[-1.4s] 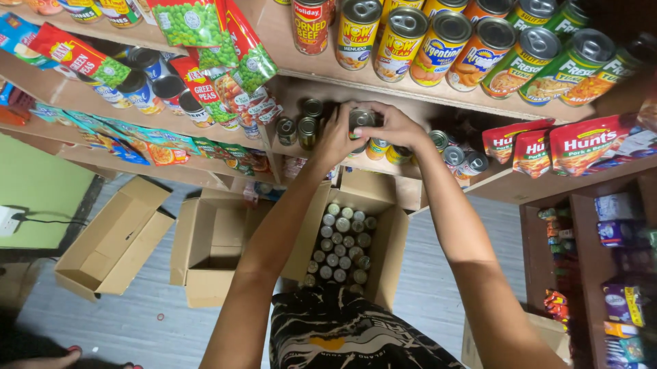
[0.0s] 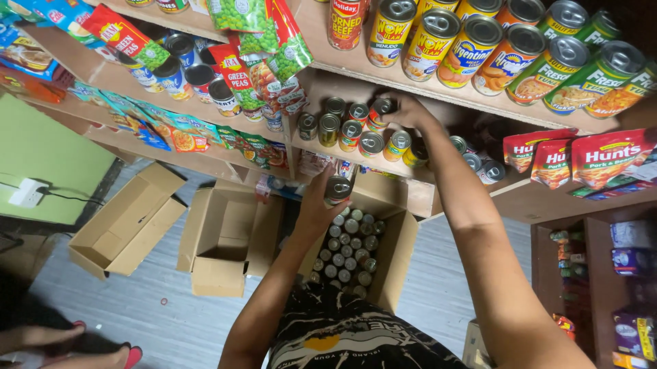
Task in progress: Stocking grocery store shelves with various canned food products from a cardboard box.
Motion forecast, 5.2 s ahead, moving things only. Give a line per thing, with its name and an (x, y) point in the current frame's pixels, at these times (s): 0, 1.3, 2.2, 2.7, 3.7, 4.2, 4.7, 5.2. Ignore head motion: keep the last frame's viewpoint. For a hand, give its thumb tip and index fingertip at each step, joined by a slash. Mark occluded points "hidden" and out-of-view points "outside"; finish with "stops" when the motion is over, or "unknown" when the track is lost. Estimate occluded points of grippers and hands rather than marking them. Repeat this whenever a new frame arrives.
short red can: (337, 191) (336, 193) (335, 195) (336, 189) (362, 193) (379, 137) (372, 143) (367, 153)
left hand: (349, 202)/(330, 166) (348, 204)/(325, 165) (349, 206)/(326, 167) (349, 199)/(323, 160) (373, 206)/(356, 171) (361, 197)/(345, 168) (349, 205)/(339, 181) (342, 222)/(333, 200)
right hand: (379, 121)/(380, 101) (372, 111)/(389, 86) (385, 126)/(379, 95) (392, 114)/(392, 102) (372, 197)/(366, 171) (384, 150)/(387, 115) (376, 155)/(378, 126) (371, 166)/(371, 133)

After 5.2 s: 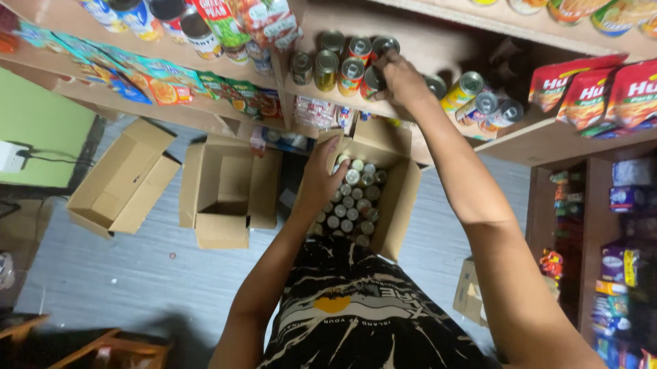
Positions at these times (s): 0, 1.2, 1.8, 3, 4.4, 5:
short red can: (374, 81) (407, 114) stops
red and yellow Holiday can: hidden (366, 235) (382, 219) (392, 224) outside outside
left hand: (346, 163)/(336, 139) (375, 244)/(376, 223) (380, 232)/(372, 214) (378, 240)/(374, 196) (322, 204)/(311, 174) (322, 202)/(313, 176)
right hand: (375, 102)/(375, 62) (403, 271)/(405, 257) (403, 244)/(403, 232) (422, 245)/(419, 202) outside outside

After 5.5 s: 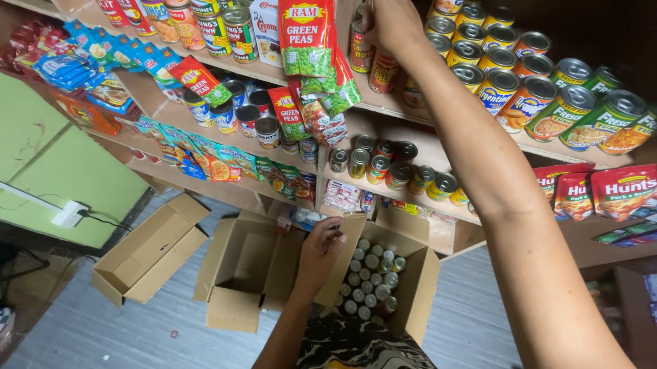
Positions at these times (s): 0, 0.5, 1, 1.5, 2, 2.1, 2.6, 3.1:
left hand: (345, 240)/(340, 221) (343, 242)/(341, 224) (360, 265)/(357, 250) (363, 306)/(360, 281) (362, 297)/(364, 276) (364, 299)/(366, 276) (394, 254)/(384, 227) (404, 258)/(389, 231)

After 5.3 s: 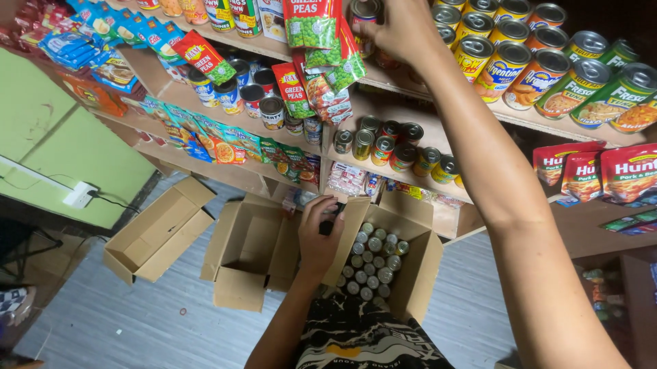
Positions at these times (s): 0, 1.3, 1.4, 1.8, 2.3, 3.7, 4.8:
red and yellow Holiday can: hidden hidden hidden hidden (383, 317) (409, 256) (391, 229)
left hand: (342, 215)/(334, 199) (364, 231)/(361, 216) (371, 235)/(369, 220) (387, 271)/(388, 257) (387, 314)/(389, 311) (409, 261)/(405, 236) (394, 252)/(384, 207)

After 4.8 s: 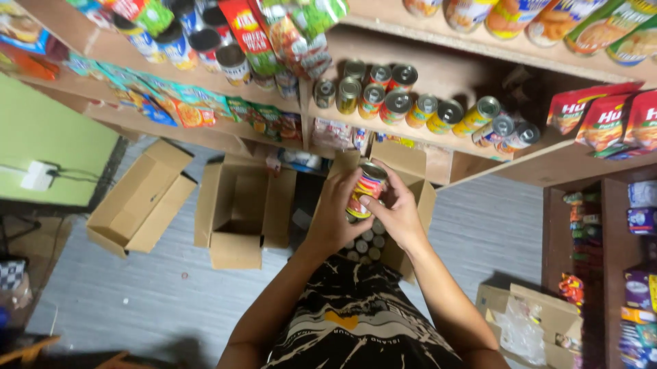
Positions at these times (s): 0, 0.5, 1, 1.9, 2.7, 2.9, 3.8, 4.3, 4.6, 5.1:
red and yellow Holiday can: (365, 192) outside outside hidden hidden hidden hidden hidden hidden hidden
green Fresca tuna can: hidden hidden hidden hidden hidden hidden hidden (397, 209) (427, 208) (429, 211)
left hand: (371, 215)/(354, 169) (346, 183)/(333, 146) (322, 174)/(314, 148) (351, 201)/(348, 180) (344, 250)/(345, 237) (345, 242)/(345, 236) (351, 242)/(350, 240) (385, 216)/(381, 200) (406, 212)/(408, 184) (408, 214)/(415, 180)
right hand: (364, 198)/(371, 166) outside outside (379, 198)/(380, 188) (400, 258)/(400, 251) (398, 262)/(398, 254) (396, 275)/(394, 265) (420, 228)/(426, 212) (446, 227)/(464, 200) (439, 235)/(457, 209)

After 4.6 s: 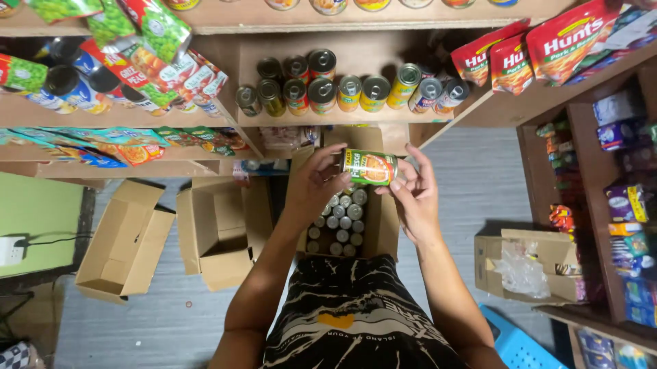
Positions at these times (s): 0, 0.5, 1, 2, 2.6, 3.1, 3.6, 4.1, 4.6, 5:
green Fresca tuna can: (369, 167) (368, 170) (369, 171) (378, 165) outside outside hidden hidden hidden hidden
left hand: (347, 177)/(343, 148) (346, 179)/(344, 141) (347, 167)/(348, 142) (367, 168)/(371, 133) outside outside outside outside outside outside
right hand: (392, 180)/(405, 148) (386, 192)/(397, 159) (382, 195)/(391, 171) (388, 193)/(402, 160) (413, 186)/(421, 163) (413, 182)/(419, 161) (418, 186)/(422, 166) (417, 183)/(420, 165) (413, 185)/(415, 166) (413, 185)/(414, 167)

